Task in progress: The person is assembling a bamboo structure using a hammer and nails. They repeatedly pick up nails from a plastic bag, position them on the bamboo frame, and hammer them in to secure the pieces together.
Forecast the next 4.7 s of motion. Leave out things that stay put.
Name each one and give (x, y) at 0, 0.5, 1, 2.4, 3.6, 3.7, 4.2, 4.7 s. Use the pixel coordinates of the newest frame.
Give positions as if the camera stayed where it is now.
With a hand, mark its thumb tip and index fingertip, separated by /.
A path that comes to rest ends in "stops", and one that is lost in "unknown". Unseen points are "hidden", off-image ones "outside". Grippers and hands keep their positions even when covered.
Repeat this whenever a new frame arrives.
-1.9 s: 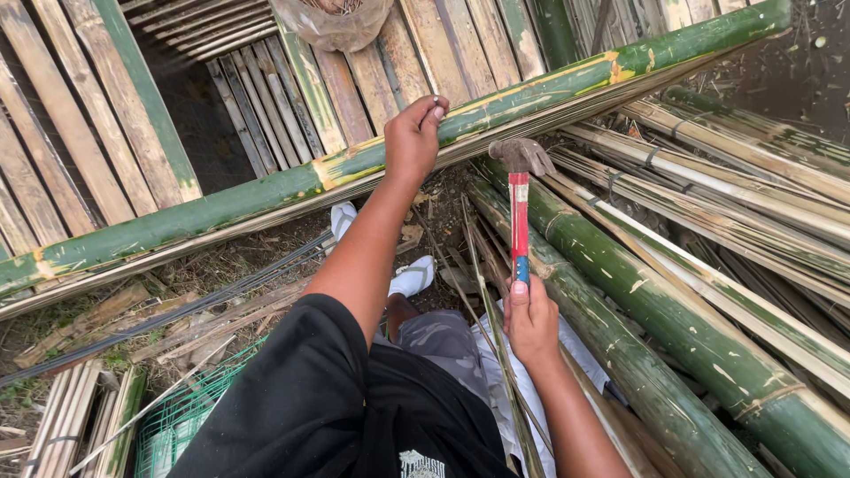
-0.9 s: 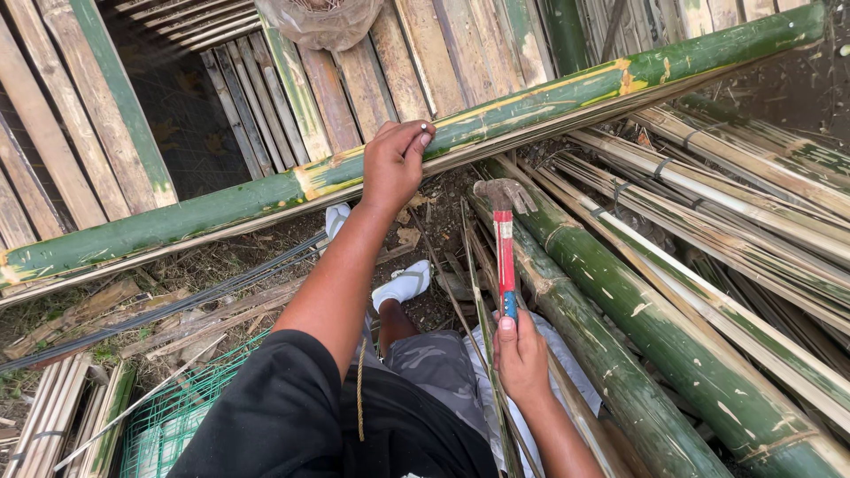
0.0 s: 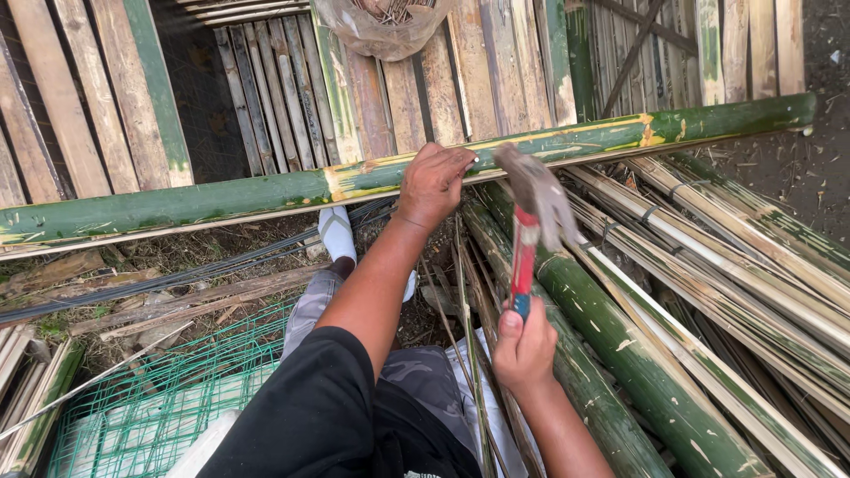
claw hammer with red and blue handle: (527, 236) (512, 203) (562, 227) (668, 297) (538, 183) (593, 275) (489, 234) (476, 239)
left hand: (460, 167)/(473, 155) (464, 162)/(476, 154) (325, 208)/(310, 166) (330, 206)/(317, 162) (333, 208)/(318, 170) (332, 210)/(320, 172) (332, 220)/(322, 186) (410, 10)/(412, 9)
right hand: (509, 301)/(509, 298) (505, 291)/(508, 301) (527, 319)/(518, 318) (562, 330)/(546, 314) (506, 270)/(504, 275) (522, 298)/(515, 286) (486, 288)/(492, 294) (459, 293)/(462, 308)

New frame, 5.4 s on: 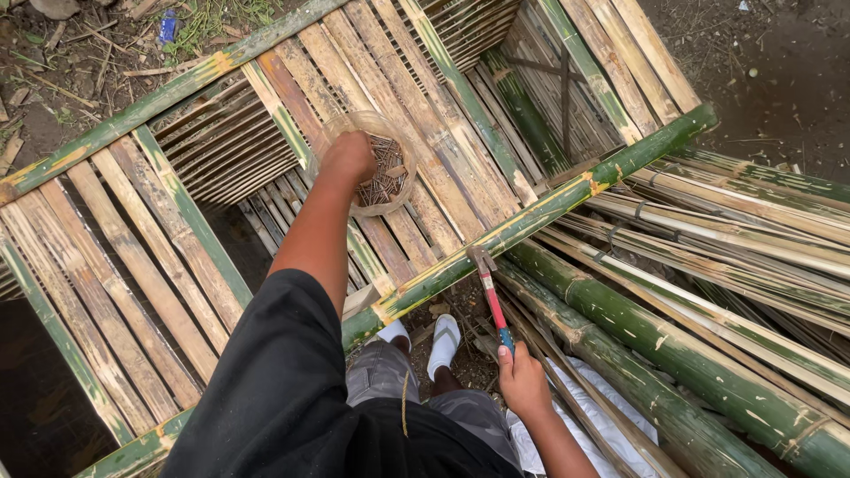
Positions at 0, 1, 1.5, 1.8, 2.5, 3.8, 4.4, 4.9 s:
claw hammer with red and blue handle: (491, 295) (455, 288) (469, 292) (451, 275) (439, 268) (441, 265) (502, 265) (489, 286)
left hand: (365, 154)/(367, 150) (394, 271)/(396, 266) (399, 272)/(400, 268) (402, 303)/(369, 271) (364, 315)/(366, 293) stops
right hand: (502, 347)/(513, 356) (495, 365)/(500, 368) (488, 359)/(494, 357) (485, 332)/(500, 344) (484, 346)/(491, 350) (474, 327)/(477, 343) (496, 358)/(488, 347) (492, 363)/(488, 353)

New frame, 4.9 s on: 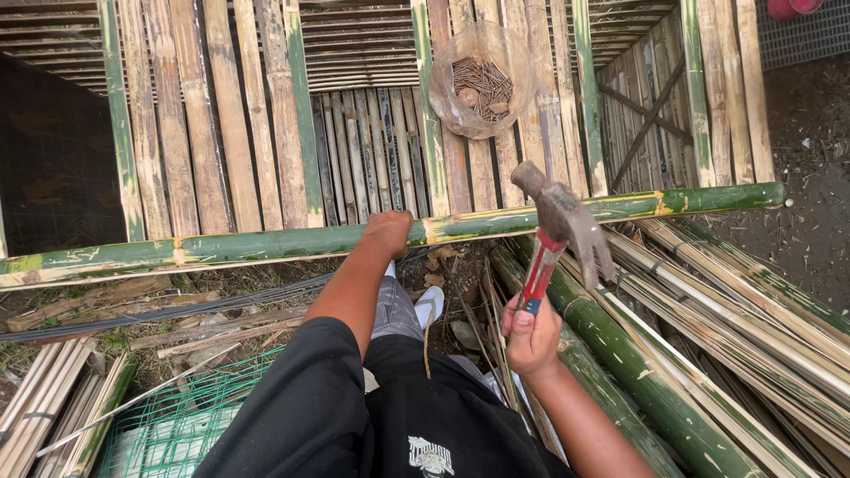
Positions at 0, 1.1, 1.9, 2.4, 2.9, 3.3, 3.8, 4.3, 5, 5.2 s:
claw hammer with red and blue handle: (549, 247) (507, 330) (473, 335) (448, 372) (430, 363) (412, 329) (390, 291) (351, 274) (446, 405) (364, 262)
clear plastic container of nails: (481, 82) (364, 123) (151, 143) stops
small metal nail: hidden hidden hidden hidden hidden (237, 195) (338, 227) (343, 234) stops
left hand: (395, 245)/(402, 227) (365, 173)/(374, 167) (205, 146)/(209, 143) (217, 149)/(223, 151) (214, 165)/(222, 157) (242, 203)/(248, 189) (339, 227)/(344, 222) (347, 234)/(351, 231) (335, 226)/(335, 220) (327, 224)/(327, 215)
right hand: (524, 313)/(516, 309) (514, 371)/(518, 383) (466, 364)/(470, 391) (433, 415)/(432, 437) (418, 414)/(413, 439) (403, 389)/(407, 405) (381, 352)/(386, 368) (349, 342)/(364, 349) (345, 397)/(353, 375) (357, 326)/(373, 338)

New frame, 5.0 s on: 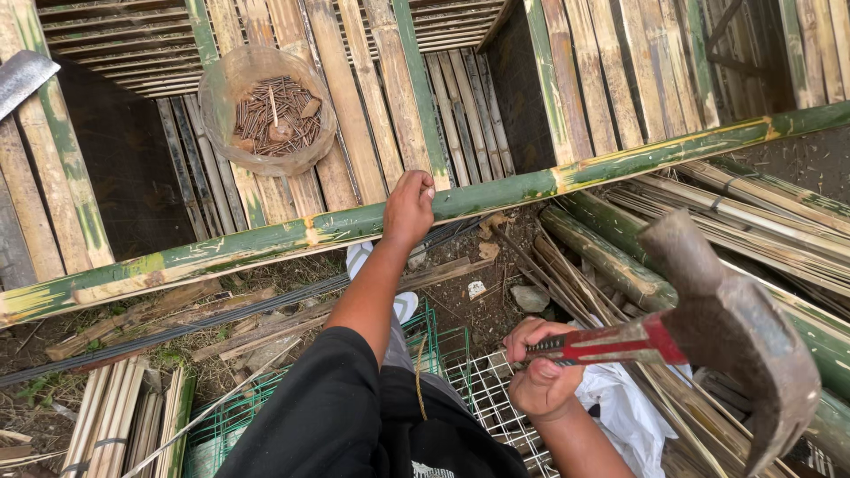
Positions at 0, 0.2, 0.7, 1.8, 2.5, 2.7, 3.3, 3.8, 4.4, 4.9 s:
claw hammer with red and blue handle: (657, 339) (476, 223) (486, 206) (488, 247) (492, 274) (469, 314) (456, 348) (462, 347) (459, 322) (440, 275)
small metal nail: hidden hidden hidden hidden hidden hidden hidden hidden (306, 148) (367, 206)
left hand: (430, 192)/(430, 186) (421, 191)/(422, 181) (420, 188)/(421, 179) (418, 186)/(420, 173) (338, 115)/(340, 108) (310, 128)/(325, 116) (319, 118)/(325, 115) (308, 128)/(314, 127) (314, 152)/(309, 142) (364, 213)/(369, 207)
right hand: (536, 350)/(519, 331) (484, 288)/(492, 301) (486, 284)/(488, 289) (490, 296)/(494, 301) (483, 330)/(483, 349) (458, 373)/(449, 397) (436, 410)/(421, 429) (443, 406)/(431, 427) (455, 381)/(448, 401) (443, 339)/(444, 358)

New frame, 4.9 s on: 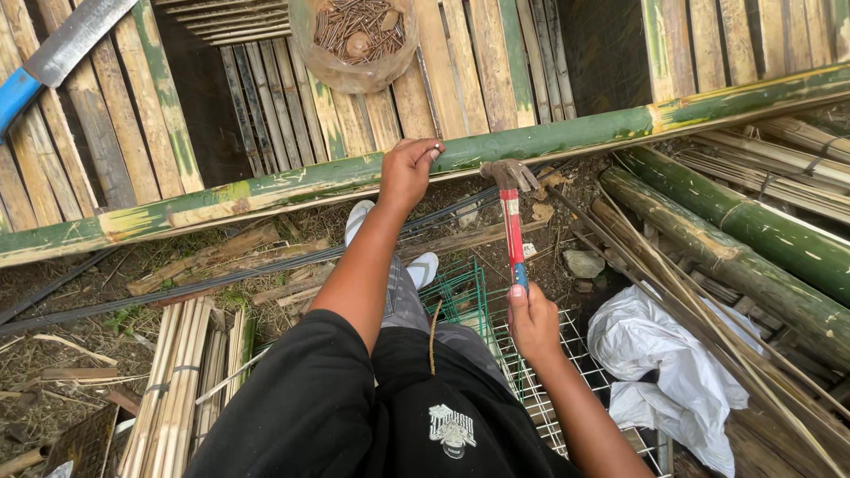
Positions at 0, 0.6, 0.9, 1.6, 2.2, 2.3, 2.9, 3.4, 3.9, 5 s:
claw hammer with red and blue handle: (513, 219) (472, 193) (535, 221) (507, 194) (681, 305) (667, 367) (469, 191) (467, 194) (485, 186) (476, 213)
left hand: (435, 154)/(439, 148) (437, 154)/(444, 148) (434, 156)/(443, 150) (290, 203)/(281, 170) (290, 201)/(282, 169) (293, 203)/(283, 169) (294, 203)/(283, 166) (287, 197)/(283, 166) (286, 196)/(285, 170) (375, 52)/(375, 50)
right hand: (514, 284)/(512, 305) (489, 261)/(503, 275) (511, 284)/(510, 278) (513, 276)/(513, 289) (545, 323)/(538, 302) (545, 342)/(536, 312) (478, 251)/(489, 260) (477, 252)/(491, 263) (489, 245)/(498, 257) (475, 269)/(483, 283)

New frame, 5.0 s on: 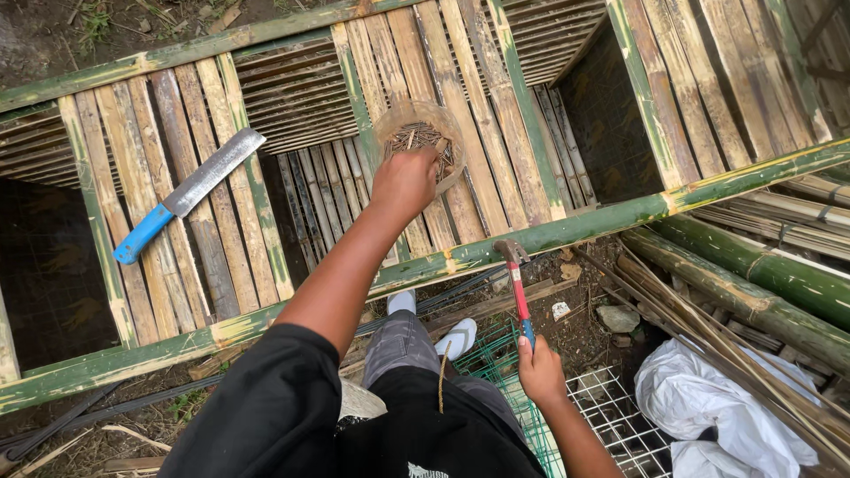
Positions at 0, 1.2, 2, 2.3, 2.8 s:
claw hammer with red and blue handle: (517, 287) (513, 308) (491, 276) (480, 284) (458, 277)
left hand: (428, 171)/(427, 168) (418, 159)/(418, 160) (406, 258)/(407, 252) (413, 260)/(415, 255) (420, 259)/(421, 256)
right hand: (523, 339)/(531, 351) (516, 360)/(521, 372) (508, 336)/(514, 354) (494, 351)/(499, 360) (487, 344)/(499, 352)

